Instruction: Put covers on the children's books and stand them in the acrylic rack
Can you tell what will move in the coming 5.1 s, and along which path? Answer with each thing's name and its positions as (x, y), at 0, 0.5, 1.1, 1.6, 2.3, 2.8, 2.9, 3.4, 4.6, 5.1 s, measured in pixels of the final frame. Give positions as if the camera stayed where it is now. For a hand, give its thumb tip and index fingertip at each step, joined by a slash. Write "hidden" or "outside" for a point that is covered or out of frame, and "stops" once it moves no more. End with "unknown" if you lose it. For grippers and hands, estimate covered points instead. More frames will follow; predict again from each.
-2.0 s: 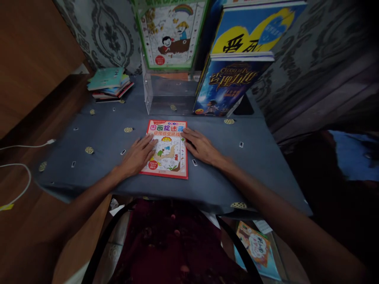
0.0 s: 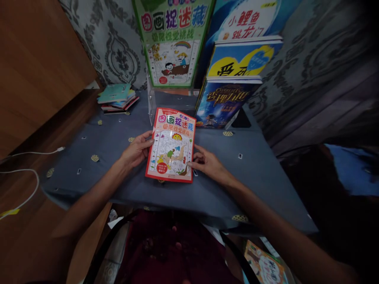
red-bordered picture puzzle book: (172, 147) (177, 122) (176, 163) stops
left hand: (158, 141)/(158, 134) (158, 123)/(158, 115) (160, 155)/(162, 159) (157, 158)/(163, 160) (157, 158)/(164, 158) (164, 150)/(170, 144) (169, 150)/(175, 144) (191, 159)/(200, 155) (162, 141)/(169, 138) (161, 141)/(169, 139)
right hand: (186, 162)/(188, 143) (195, 139)/(195, 131) (194, 153)/(185, 151) (170, 150)/(160, 145) (181, 147)/(177, 138) (197, 139)/(190, 134) (197, 139)/(190, 133) (196, 140)/(189, 134) (177, 148)/(171, 143) (153, 182)/(147, 171)

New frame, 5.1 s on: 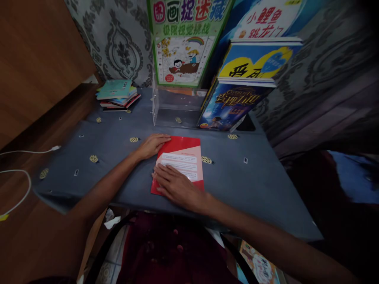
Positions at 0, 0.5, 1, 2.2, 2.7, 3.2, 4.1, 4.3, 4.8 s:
red-bordered picture puzzle book: (179, 164) (179, 165) (181, 172) (188, 148) (185, 132) (182, 69) (182, 32) (184, 31) (182, 42)
left hand: (164, 142)/(172, 140) (164, 144)/(172, 141) (163, 151)/(172, 147) (168, 142)/(174, 145) unknown
right hand: (157, 187)/(150, 175) (169, 210)/(160, 189) (199, 214)/(194, 194) (209, 148)/(206, 135) (208, 131)/(206, 123) (212, 72)/(211, 71) (213, 25)/(212, 25) (214, 28)/(211, 26) (208, 42)/(220, 2)

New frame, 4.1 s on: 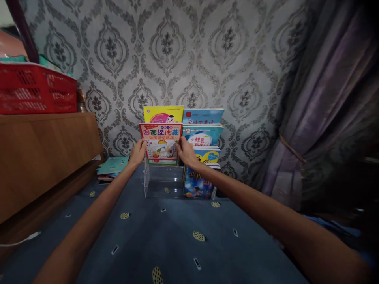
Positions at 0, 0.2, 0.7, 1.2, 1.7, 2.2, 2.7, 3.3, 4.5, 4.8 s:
left hand: (145, 141)/(148, 145) (146, 141)/(147, 145) (145, 146)/(145, 146) (147, 146)/(149, 146) (147, 144)/(150, 144) (147, 145)/(150, 145) (148, 147)/(148, 138) stops
right hand: (176, 144)/(176, 143) (177, 144)/(176, 142) (176, 149)/(177, 136) (177, 150)/(177, 136) (176, 148)/(174, 140) (176, 149)/(174, 140) (175, 144)/(174, 132) (174, 145)/(173, 132) (170, 161)/(166, 151) (169, 188)/(164, 179)

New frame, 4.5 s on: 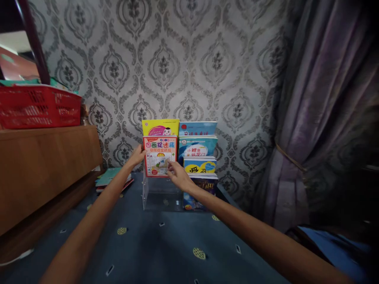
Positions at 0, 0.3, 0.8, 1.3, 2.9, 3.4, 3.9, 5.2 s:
teal Journey to the West book: (108, 177) (108, 177) (108, 177) (108, 177) (111, 173) (111, 176) (104, 218) (163, 253)
left hand: (147, 151)/(146, 149) (146, 151)/(146, 149) (147, 152)/(146, 149) (149, 154)/(148, 145) (122, 184)/(121, 180) (117, 185)/(118, 183) (111, 238)/(117, 237) (148, 227)/(151, 222)
right hand: (168, 172)/(164, 162) (166, 200)/(162, 190) (171, 213)/(166, 202) (175, 217)/(169, 206) (55, 272)/(39, 281) (98, 250)/(87, 248) (135, 234)/(134, 231) (182, 236)/(178, 227)

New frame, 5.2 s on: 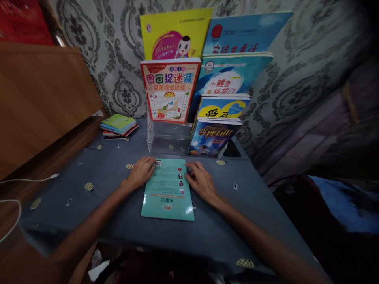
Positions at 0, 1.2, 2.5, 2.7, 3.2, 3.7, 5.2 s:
teal Journey to the West book: (168, 186) (176, 185) (175, 184) (176, 184) (176, 184) (173, 187) (155, 188)
left hand: (155, 166)/(157, 162) (178, 164)/(186, 161) (179, 176)/(190, 180) (180, 183)/(190, 186) (178, 205)/(194, 210) (170, 194)/(181, 195) (146, 161)/(154, 155)
right hand: (186, 174)/(183, 167) (193, 169)/(187, 155) (190, 170)/(186, 156) (189, 171)/(186, 157) (185, 172)/(183, 160) (185, 172)/(183, 163) (141, 218)/(136, 209)

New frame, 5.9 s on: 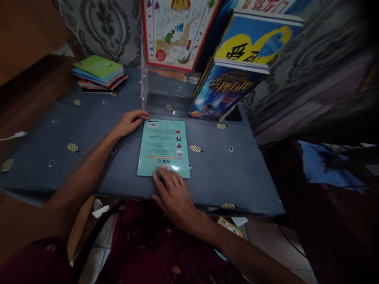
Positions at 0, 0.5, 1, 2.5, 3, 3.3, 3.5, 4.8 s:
teal Journey to the West book: (164, 147) (165, 147) (166, 154) (173, 114) (176, 111) (176, 108) stops
left hand: (142, 120)/(149, 115) (143, 121)/(150, 117) (146, 131)/(154, 126) unknown
right hand: (154, 193)/(150, 174) (184, 190)/(180, 171) (186, 201)/(184, 183) (196, 120)/(188, 121) (195, 118)/(189, 116) (197, 118)/(192, 114) (197, 118)/(192, 117) (197, 118)/(190, 112)

